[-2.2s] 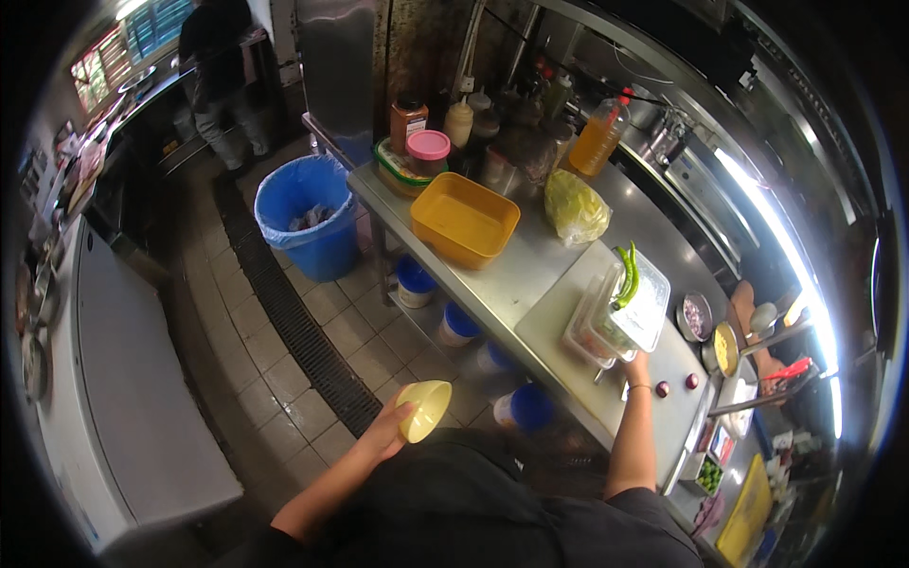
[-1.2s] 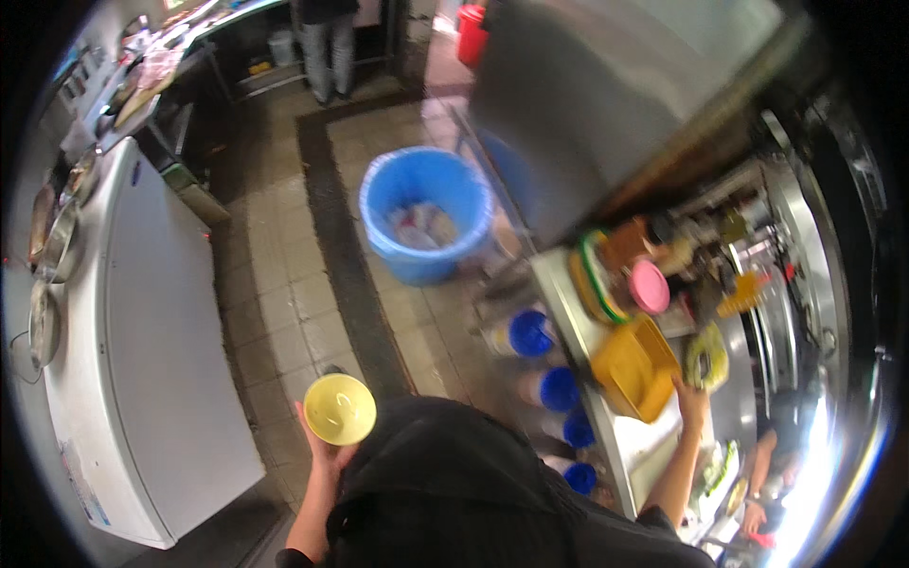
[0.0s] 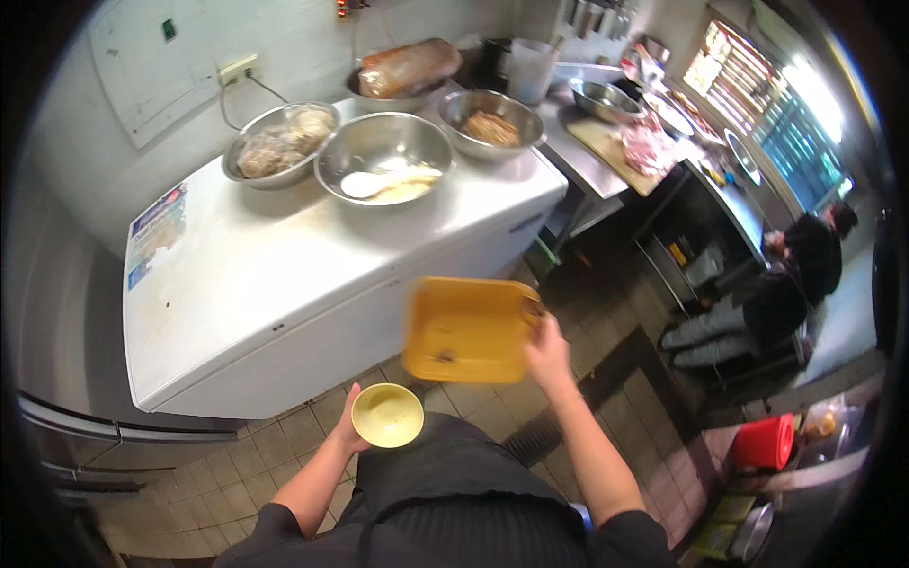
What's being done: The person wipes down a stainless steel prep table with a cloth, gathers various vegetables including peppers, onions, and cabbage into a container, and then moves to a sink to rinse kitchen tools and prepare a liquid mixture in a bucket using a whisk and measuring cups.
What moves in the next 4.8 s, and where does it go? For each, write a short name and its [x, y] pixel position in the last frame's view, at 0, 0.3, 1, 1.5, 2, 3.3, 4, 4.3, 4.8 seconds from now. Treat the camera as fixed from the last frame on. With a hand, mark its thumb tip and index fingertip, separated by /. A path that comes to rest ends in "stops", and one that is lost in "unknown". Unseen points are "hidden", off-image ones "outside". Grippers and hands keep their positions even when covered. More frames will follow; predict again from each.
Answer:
small yellow bowl: [386, 415] [368, 385] [489, 307] [546, 244] [561, 183] [659, 153] [744, 244] [758, 225] hidden
yellow rectangular plastic tray: [470, 329] [270, 269] [219, 232] [219, 232] [219, 232] hidden hidden hidden hidden
bunch of metal spoons: [534, 312] [307, 237] [614, 356] [585, 99] hidden hidden hidden hidden hidden
tall white plastic bucket: [530, 71] [530, 71] [530, 71] [530, 71] [530, 71] [666, 162] [745, 245] [760, 226] [761, 216]
left hand: [356, 382]/[401, 393] [333, 363]/[373, 362] [474, 275]/[500, 294] [520, 225]/[543, 238] [542, 169]/[551, 182] [665, 156]/[660, 130] [729, 227]/[726, 218] [728, 216]/[723, 214] [662, 99]/[658, 100]
right hand: [523, 340]/[535, 321] [311, 265]/[325, 252] [602, 368]/[604, 361] [586, 112]/[582, 106] [543, 46]/[544, 53] [684, 181]/[690, 183] [754, 260]/[759, 266] [774, 239]/[775, 246] [775, 226]/[775, 228]

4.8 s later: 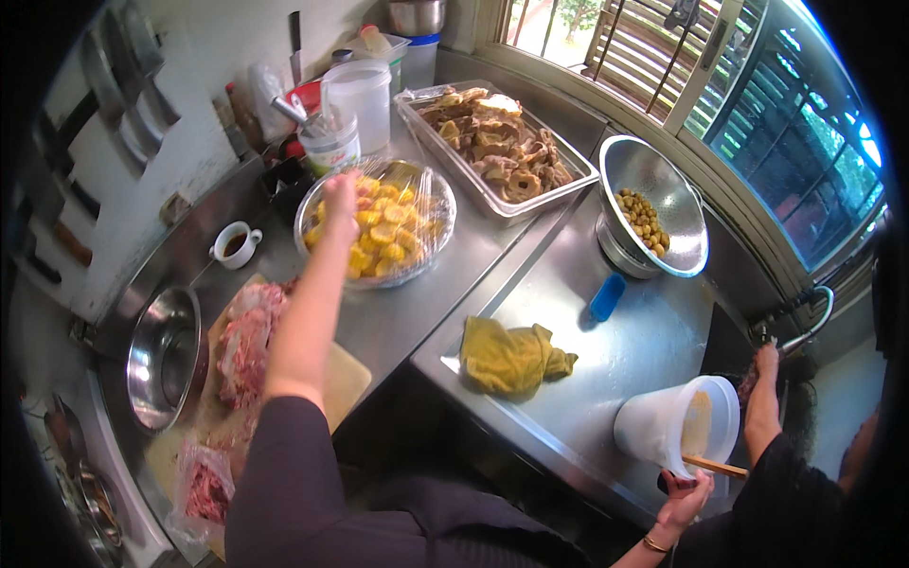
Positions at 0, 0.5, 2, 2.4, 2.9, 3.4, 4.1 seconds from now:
tall white plastic bucket: [679, 426] [692, 399] [709, 322] stops
plastic tub with green label: [331, 142] [337, 141] [630, 375] [629, 378] [629, 378] [629, 378] [619, 365]
white plastic spatula: hidden [329, 106] [719, 404] [527, 291] hidden hidden hidden
steel whisk: [291, 112] [298, 117] [645, 335] [646, 326] [646, 326] [646, 326] [636, 337]
left hand: [361, 172]/[358, 176] [325, 140]/[327, 144] [621, 381]/[605, 344] [536, 304]/[549, 310] [353, 59]/[358, 81] [455, 180]/[464, 177] [625, 356]/[617, 314]
right hand: [705, 472]/[706, 463] [735, 429]/[729, 422] [776, 419]/[765, 386] [517, 386]/[530, 340] [542, 402]/[554, 374] [694, 404]/[712, 391] [739, 405]/[741, 401]

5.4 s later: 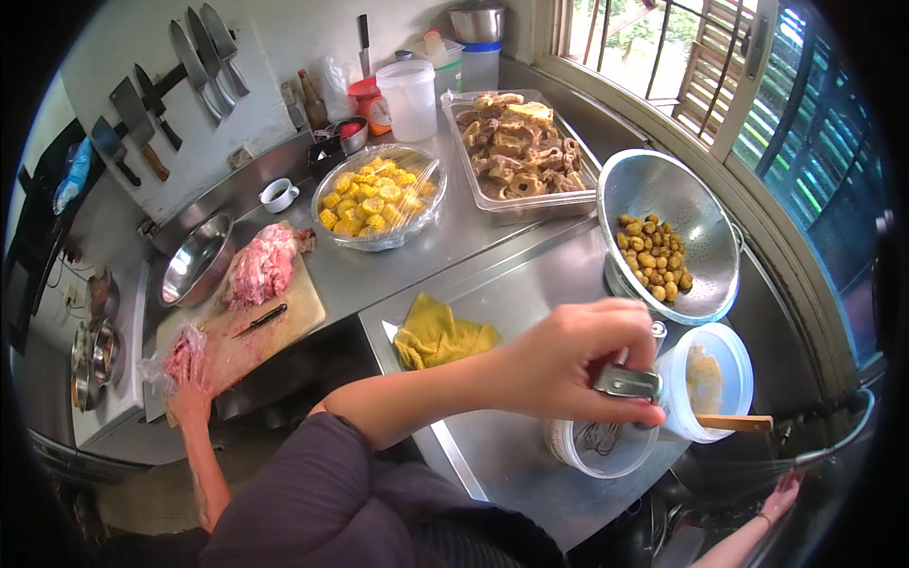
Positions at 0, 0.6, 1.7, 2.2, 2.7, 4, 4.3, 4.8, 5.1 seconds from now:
plastic tub with green label: [602, 433] [602, 433] [602, 433] [602, 433] [602, 433] [602, 502] stops
metal squeeze-handle scoop: [625, 381] [402, 43] hidden hidden hidden hidden hidden hidden hidden
steel whisk: [604, 430] [604, 430] [604, 430] [604, 430] [604, 430] [637, 470] stops
steel muddler with black tip: hidden hidden [584, 412] [584, 412] [584, 412] [587, 491] stops
faucet sprayer with flexible hose: [811, 456] [811, 456] [811, 456] [811, 456] [811, 455] [767, 425] [729, 472] [729, 472] [744, 460]
left hand: [641, 414]/[615, 371] [390, 34]/[377, 43] [384, 312]/[389, 309] [397, 455]/[399, 451] [554, 425]/[547, 383] [561, 505]/[572, 459] [568, 509]/[568, 460] [564, 510]/[565, 461] [560, 502]/[576, 459]
right hand: [796, 478]/[797, 468] [678, 559]/[690, 552] [767, 454]/[763, 451] [781, 415]/[770, 433] [838, 445]/[834, 422] [780, 417]/[765, 430] [780, 424]/[771, 437] [777, 456]/[770, 439] [743, 453]/[751, 463]

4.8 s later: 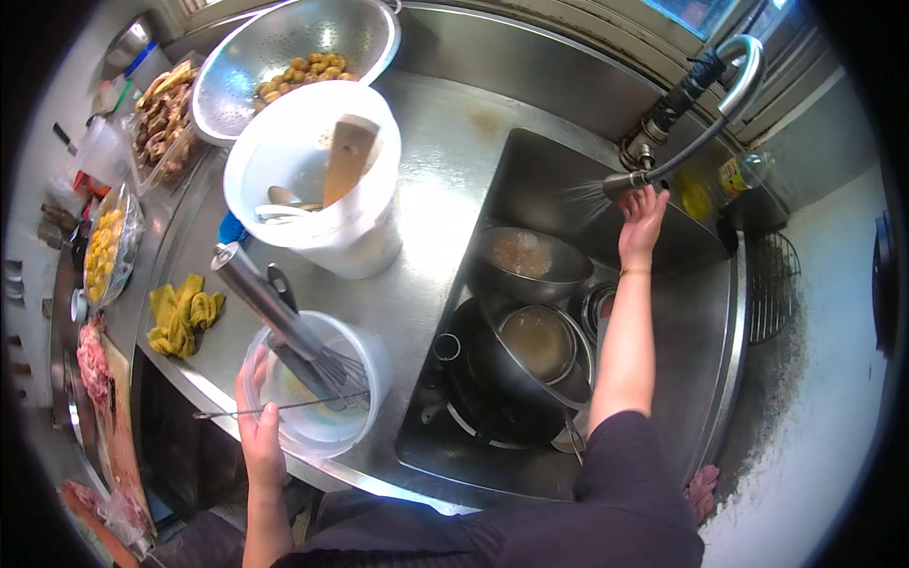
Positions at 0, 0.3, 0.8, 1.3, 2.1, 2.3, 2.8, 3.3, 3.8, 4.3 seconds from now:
small yellow bowl: hidden hidden hidden hidden [310, 266] [320, 315] [315, 299] [288, 324] [265, 309] [262, 287]
tall white plastic bucket: [317, 176] [317, 176] [317, 176] [317, 176] [280, 307] [292, 356] [306, 351] [292, 339] [292, 323] [286, 273]
plastic tub with green label: [317, 383] [318, 375] [396, 360] [469, 201] [452, 171] stops
steel whisk: [288, 319] [294, 319] [375, 305] [495, 112] [482, 96] [482, 96] [482, 96] [482, 96] [482, 96] [500, 78]
faucet sprayer with flexible hose: [626, 183] [621, 218] [622, 246] [549, 150] [522, 136] stops
metal spoon: hidden hidden hidden hidden [259, 311] [263, 357] [257, 413] [167, 348] hidden hidden
left hand: [277, 410]/[257, 353] [281, 401]/[263, 346] [355, 385]/[332, 328] [433, 203]/[406, 183] [312, 407]/[315, 401] [304, 450]/[308, 444] [313, 461]/[323, 446] [295, 445]/[302, 436] [289, 438]/[296, 424] [284, 393]/[294, 365]
right hand: [659, 188]/[637, 175] [591, 206]/[622, 213] [596, 238]/[631, 235] [503, 151]/[545, 149] [523, 154]/[526, 137] [527, 160]/[526, 137] [284, 405]/[264, 401] [185, 371]/[173, 346] [467, 148]/[469, 143] [486, 86]/[523, 76]

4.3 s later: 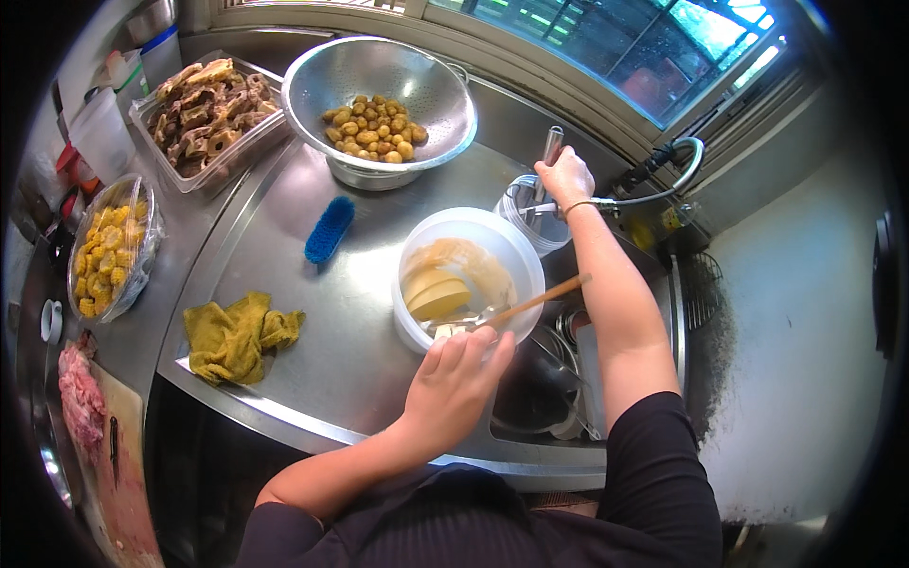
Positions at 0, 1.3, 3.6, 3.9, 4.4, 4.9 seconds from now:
tall white plastic bucket: [467, 281] [446, 284] stops
metal squeeze-handle scoop: hidden hidden hidden hidden [133, 150] [215, 308]
steel whisk: [548, 159] [262, 459] hidden hidden hidden [162, 331]
steel muddler with black tip: hidden hidden [654, 217] [647, 107] [362, 49] [183, 303]
clear plastic pitcher: [102, 135] [102, 135] [112, 129] [106, 144] [115, 142] [218, 304]
left hand: [475, 373]/[508, 339] [290, 456]/[270, 418] [90, 124]/[85, 134] [66, 156]/[72, 152] [63, 174]/[73, 154] [158, 298]/[158, 250]
right hand: [541, 164]/[561, 159] [438, 224]/[429, 220] [729, 214]/[739, 193] [712, 112]/[731, 93] unknown

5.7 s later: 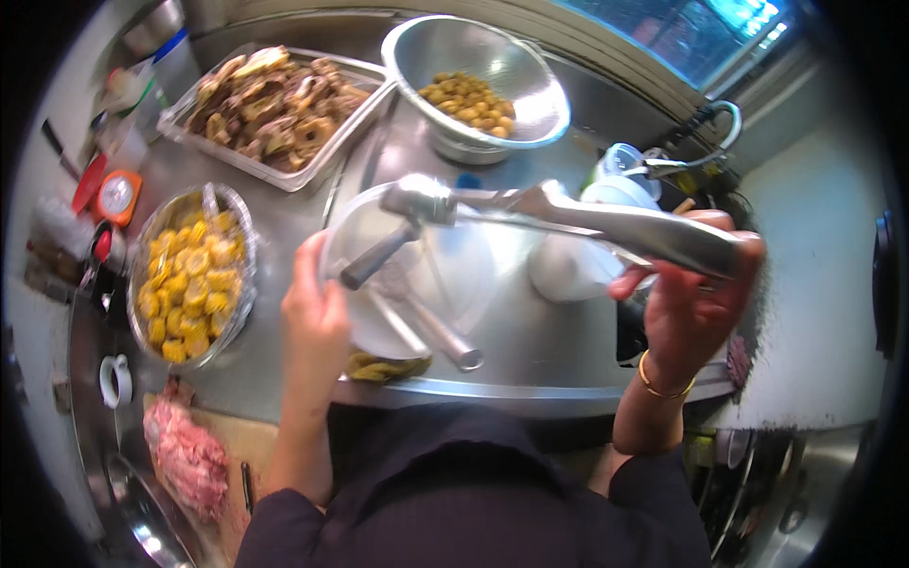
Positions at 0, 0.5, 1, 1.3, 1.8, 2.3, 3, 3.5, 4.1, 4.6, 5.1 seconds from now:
metal squeeze-handle scoop: [568, 220] [650, 153] [638, 151] stops
steel whisk: [426, 319] [410, 304] [95, 208] [107, 168] [109, 122] hidden hidden hidden hidden hidden hidden
clear plastic pitcher: [406, 270] [374, 257] [114, 143] [115, 173] [121, 151] stops
steel bowl with measuring cups: [107, 247] [107, 247] [107, 247] [107, 247] [107, 247] [107, 247] [109, 241] [112, 189] [448, 291] [541, 348] [574, 343]
black square container: [105, 291] [105, 291] [105, 291] [105, 291] [105, 291] [105, 291] [105, 314] [107, 308] [91, 316] [245, 288] [503, 340]
left hand: [326, 286]/[325, 236] [299, 280]/[299, 233] [84, 204]/[104, 187] [101, 185]/[101, 187] [110, 176]/[103, 183] [115, 322]/[120, 323] [119, 327]/[124, 330] [119, 323]/[125, 327] [83, 339]/[86, 338] [177, 328]/[189, 313] [440, 355]/[434, 330]
right hand: [671, 264]/[705, 231] [673, 135]/[681, 137] [683, 155]/[676, 133] [726, 246]/[724, 235] [716, 330]/[719, 322] [712, 131]/[714, 111] [113, 242]/[124, 241] [131, 167]/[135, 179] [511, 295]/[518, 286] [584, 352]/[591, 353] [564, 386]/[560, 369]

